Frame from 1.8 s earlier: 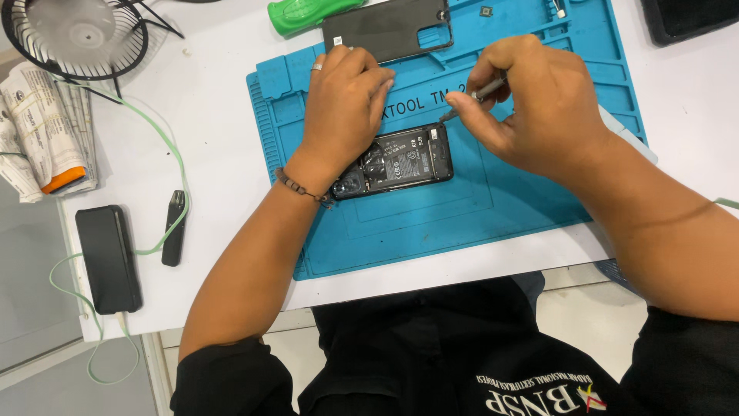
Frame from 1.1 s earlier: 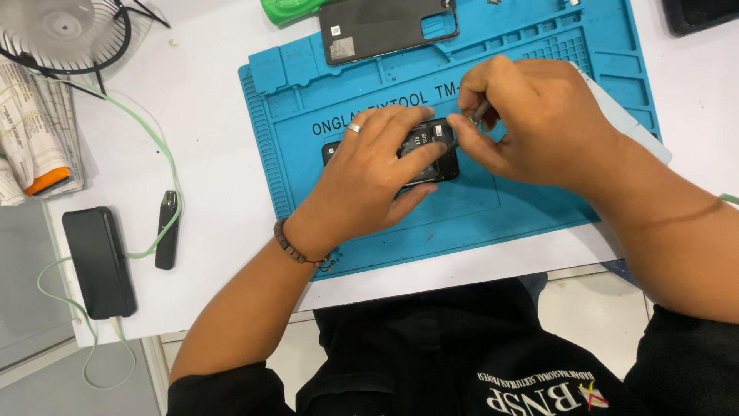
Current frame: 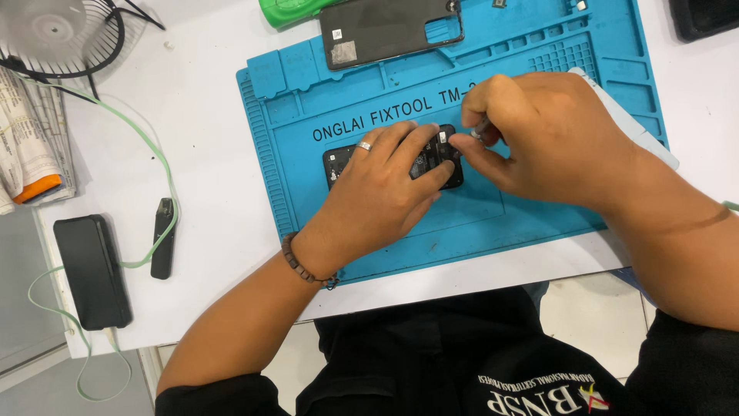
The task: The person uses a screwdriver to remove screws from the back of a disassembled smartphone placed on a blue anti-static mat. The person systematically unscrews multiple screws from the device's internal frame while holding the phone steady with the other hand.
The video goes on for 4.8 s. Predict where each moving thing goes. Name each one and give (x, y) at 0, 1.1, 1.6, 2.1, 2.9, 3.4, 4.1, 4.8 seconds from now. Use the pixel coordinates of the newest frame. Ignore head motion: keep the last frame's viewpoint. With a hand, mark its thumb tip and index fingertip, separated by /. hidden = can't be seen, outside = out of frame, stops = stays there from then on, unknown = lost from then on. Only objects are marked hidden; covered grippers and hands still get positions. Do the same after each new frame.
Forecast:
right hand: (458, 139)/(478, 118) (466, 147)/(482, 133) (460, 138)/(482, 124) (457, 139)/(488, 121) (479, 149)/(474, 122) (490, 145)/(474, 119) (447, 148)/(478, 112) (459, 132)/(487, 118)

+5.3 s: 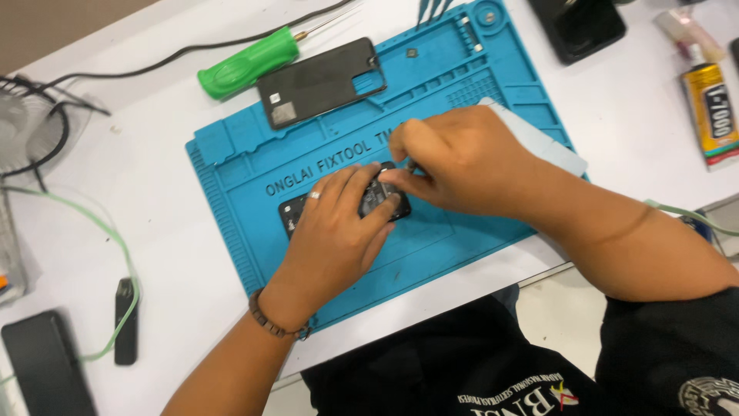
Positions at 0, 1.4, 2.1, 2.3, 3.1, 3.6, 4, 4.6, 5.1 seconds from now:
small grey precision screwdriver: (413, 163) (407, 168) (410, 161) (413, 158) (428, 115) (415, 124) (418, 126) (410, 156) (406, 167)
left hand: (390, 222)/(393, 199) (389, 226)/(393, 199) (390, 226)/(390, 199) (389, 217)/(384, 192) (341, 133)/(339, 136) (341, 126)/(336, 126) (364, 187)/(352, 156) (385, 234)/(376, 183) (382, 229)/(376, 189)
right hand: (382, 174)/(407, 153) (403, 186)/(397, 163) (390, 175)/(402, 148) (400, 168)/(406, 147) (409, 119)/(434, 95) (397, 130)/(418, 107) (401, 131)/(416, 108) (398, 166)/(403, 143) (389, 173)/(402, 159)

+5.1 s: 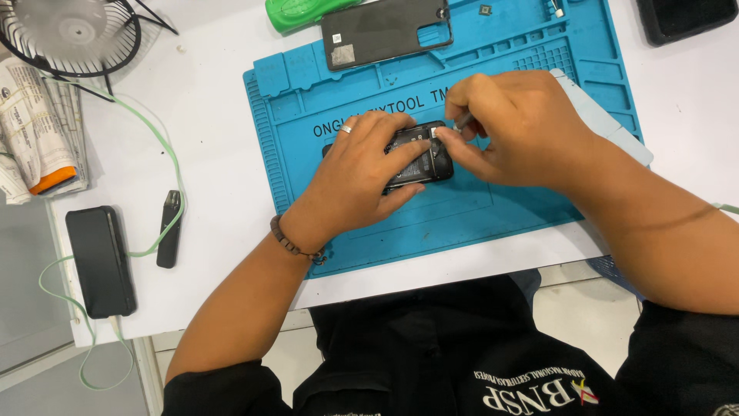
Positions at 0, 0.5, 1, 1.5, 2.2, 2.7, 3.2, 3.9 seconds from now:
left hand: (420, 187)/(424, 144) (420, 185)/(427, 162) stops
right hand: (440, 128)/(457, 114) (445, 143)/(455, 122) (440, 151)/(454, 137) (434, 132)/(462, 110) (447, 144)/(452, 125) (441, 135)/(457, 122) (431, 132)/(461, 113) (451, 143)/(452, 121)

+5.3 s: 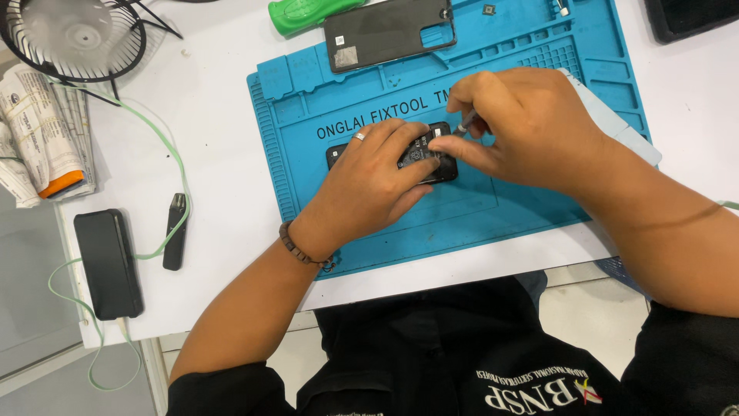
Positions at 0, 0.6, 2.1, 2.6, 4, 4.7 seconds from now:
right hand: (431, 148)/(459, 105) (431, 145)/(457, 108) (454, 143)/(449, 123) (432, 140)/(455, 111) (446, 140)/(456, 121) (442, 146)/(457, 121)

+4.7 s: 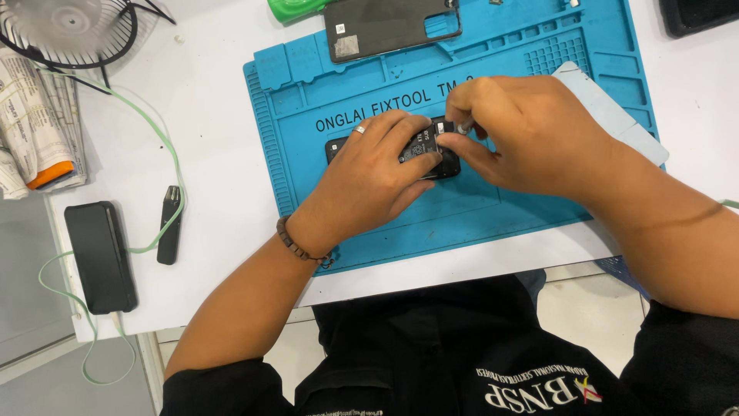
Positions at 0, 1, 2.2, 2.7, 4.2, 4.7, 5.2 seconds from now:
opened black smartphone with exposed internals: (393, 157) (384, 146) stops
left hand: (432, 183)/(433, 157) (422, 170)/(434, 155) stops
right hand: (446, 140)/(462, 115) (447, 137)/(461, 117) (447, 152)/(456, 135) (444, 153)/(449, 141) (455, 149)/(458, 130) stops

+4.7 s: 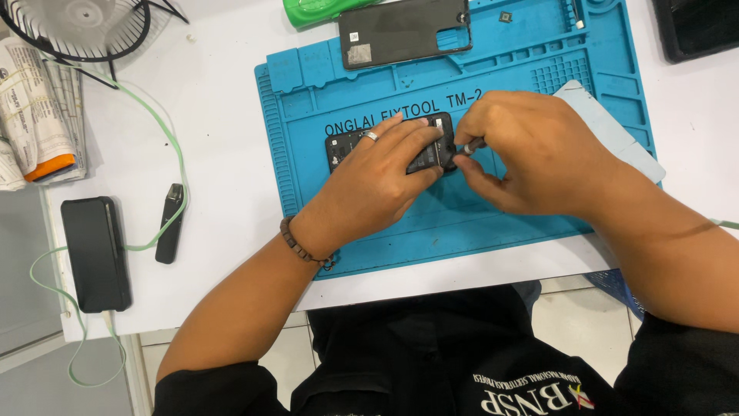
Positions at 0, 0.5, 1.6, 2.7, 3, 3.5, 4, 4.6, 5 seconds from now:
small grey precision screwdriver: (471, 146) (472, 144) (474, 143) (497, 105) (496, 107) (486, 129) (484, 132) (480, 150) (478, 137)
left hand: (428, 175)/(433, 174) (428, 175)/(433, 173) (431, 170)/(433, 167) (409, 77)/(407, 79) (404, 81)/(404, 79) (437, 174)/(446, 167) (436, 173)/(448, 167) (429, 166)/(448, 166) (428, 166)/(451, 166)
right hand: (463, 159)/(465, 140) (466, 156)/(464, 138) (441, 163)/(471, 127) (482, 109)/(497, 92) (482, 110)/(497, 90) (471, 132)/(481, 110) (467, 130)/(480, 114) (455, 145)/(485, 146) (463, 158)/(473, 127)

